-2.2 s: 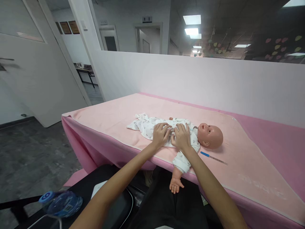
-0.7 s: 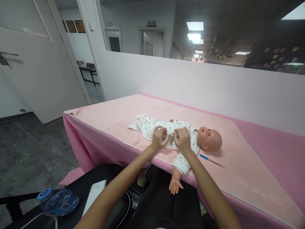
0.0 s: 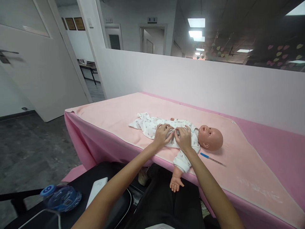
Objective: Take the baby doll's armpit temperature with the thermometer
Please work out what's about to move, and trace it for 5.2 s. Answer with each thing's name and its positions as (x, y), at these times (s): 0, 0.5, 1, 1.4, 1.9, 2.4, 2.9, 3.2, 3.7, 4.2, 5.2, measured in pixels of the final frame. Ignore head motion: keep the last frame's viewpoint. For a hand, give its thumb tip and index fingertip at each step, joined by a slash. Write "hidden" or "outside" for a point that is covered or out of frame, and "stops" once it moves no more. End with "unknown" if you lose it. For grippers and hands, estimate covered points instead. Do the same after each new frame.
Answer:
glass thermometer with blue cap: (213, 160) (213, 160) (213, 160) (213, 160) (213, 160) (213, 160) (213, 160) (213, 160) (213, 160) (213, 160) (221, 163)
left hand: (173, 132)/(174, 129) (171, 132)/(173, 130) (171, 132)/(172, 128) (171, 132)/(172, 128) (167, 135)/(170, 132) (168, 132)/(171, 132) (163, 131)/(165, 126) (172, 131)/(172, 130) (173, 131)/(172, 130) (170, 130)/(169, 129) (168, 128)/(170, 128)
right hand: (175, 130)/(175, 131) (175, 130)/(174, 131) (175, 130)/(174, 131) (175, 130)/(175, 132) (174, 131)/(174, 133) (174, 131)/(174, 133) (175, 130)/(175, 131) (176, 129)/(175, 131) (179, 127)/(178, 127) (219, 159)/(220, 157) (222, 162)/(221, 166)

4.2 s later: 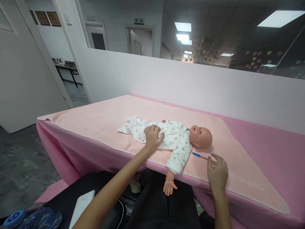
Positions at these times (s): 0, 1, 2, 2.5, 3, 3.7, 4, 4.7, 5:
glass thermometer with blue cap: (203, 157) (211, 161) (211, 130) (213, 123) (194, 152) (193, 151) (218, 135) (213, 143) (199, 155)
right hand: (209, 157)/(210, 155) (212, 159)/(212, 163) (211, 130)/(206, 131) (218, 125)/(208, 123) (198, 147)/(194, 146) (203, 151)/(195, 150) (209, 139)/(197, 134) (209, 144)/(199, 141) (197, 155)/(192, 152)

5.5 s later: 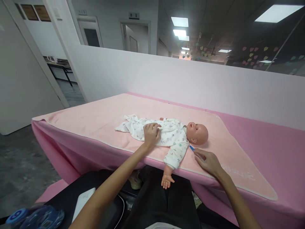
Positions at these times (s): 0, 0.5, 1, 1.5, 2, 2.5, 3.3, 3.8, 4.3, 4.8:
left hand: (158, 130)/(161, 128) (181, 131)/(183, 130) (180, 132)/(181, 131) (178, 130)/(180, 130) (178, 131)/(179, 129) (178, 130)/(179, 130) (178, 133)/(179, 131) (172, 130)/(173, 130) stops
right hand: (197, 156)/(193, 152) (203, 160)/(192, 153) (196, 148)/(189, 145) (180, 132)/(177, 126) (182, 130)/(180, 129) (182, 131)/(180, 127) (185, 131)/(183, 128) (185, 133)/(179, 129) (178, 134)/(175, 131) (178, 132)/(175, 131)

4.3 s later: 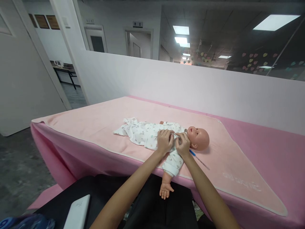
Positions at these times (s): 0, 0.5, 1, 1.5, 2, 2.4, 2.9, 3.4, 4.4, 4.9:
left hand: (172, 135)/(174, 134) (172, 136)/(174, 135) (173, 136)/(174, 136) (172, 134)/(174, 135) (172, 135)/(173, 134) (165, 135)/(166, 137) (159, 134)/(161, 133) (159, 133)/(160, 132) (167, 127)/(169, 125) (170, 128)/(172, 128)
right hand: (178, 138)/(175, 135) (178, 137)/(175, 135) (178, 136)/(175, 135) (175, 136)/(173, 135) (175, 136)/(173, 135) (175, 136)/(173, 135) (175, 137)/(173, 137) (175, 137)/(173, 137) (201, 160)/(198, 157) (210, 166)/(207, 167)

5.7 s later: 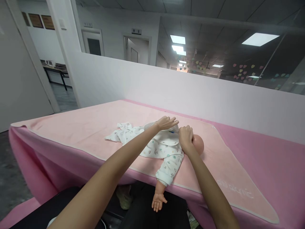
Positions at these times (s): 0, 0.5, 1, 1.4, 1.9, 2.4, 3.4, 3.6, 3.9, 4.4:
left hand: (172, 122)/(175, 124) (173, 128)/(174, 126) (153, 137)/(155, 139) (167, 123)/(166, 124) (166, 128)/(163, 130) unknown
right hand: (181, 132)/(179, 135) (176, 128)/(176, 130) (182, 141)/(178, 142) (177, 140)/(175, 141) (192, 133)/(190, 134) (201, 136)/(192, 137) (210, 140)/(205, 138) unknown

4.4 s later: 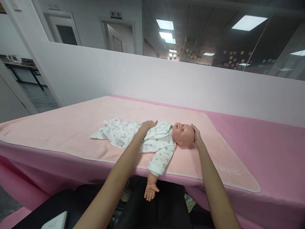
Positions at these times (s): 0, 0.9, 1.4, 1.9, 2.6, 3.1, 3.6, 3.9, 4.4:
glass thermometer with blue cap: hidden hidden hidden hidden hidden hidden hidden (171, 101) (166, 111)
left hand: (157, 122)/(153, 126) (157, 122)/(153, 126) (157, 121)/(153, 126) (168, 130)/(168, 127) (170, 126)/(171, 127) (156, 121)/(157, 117) (159, 126)/(160, 123) (165, 124)/(166, 124) (170, 130)/(171, 130)
right hand: (191, 124)/(184, 126) (198, 124)/(193, 124) (190, 125)/(183, 127) (191, 125)/(183, 127) (191, 125)/(184, 127) (183, 121)/(181, 121) (164, 121)/(165, 124) (184, 103)/(185, 104) (184, 113)/(184, 111)

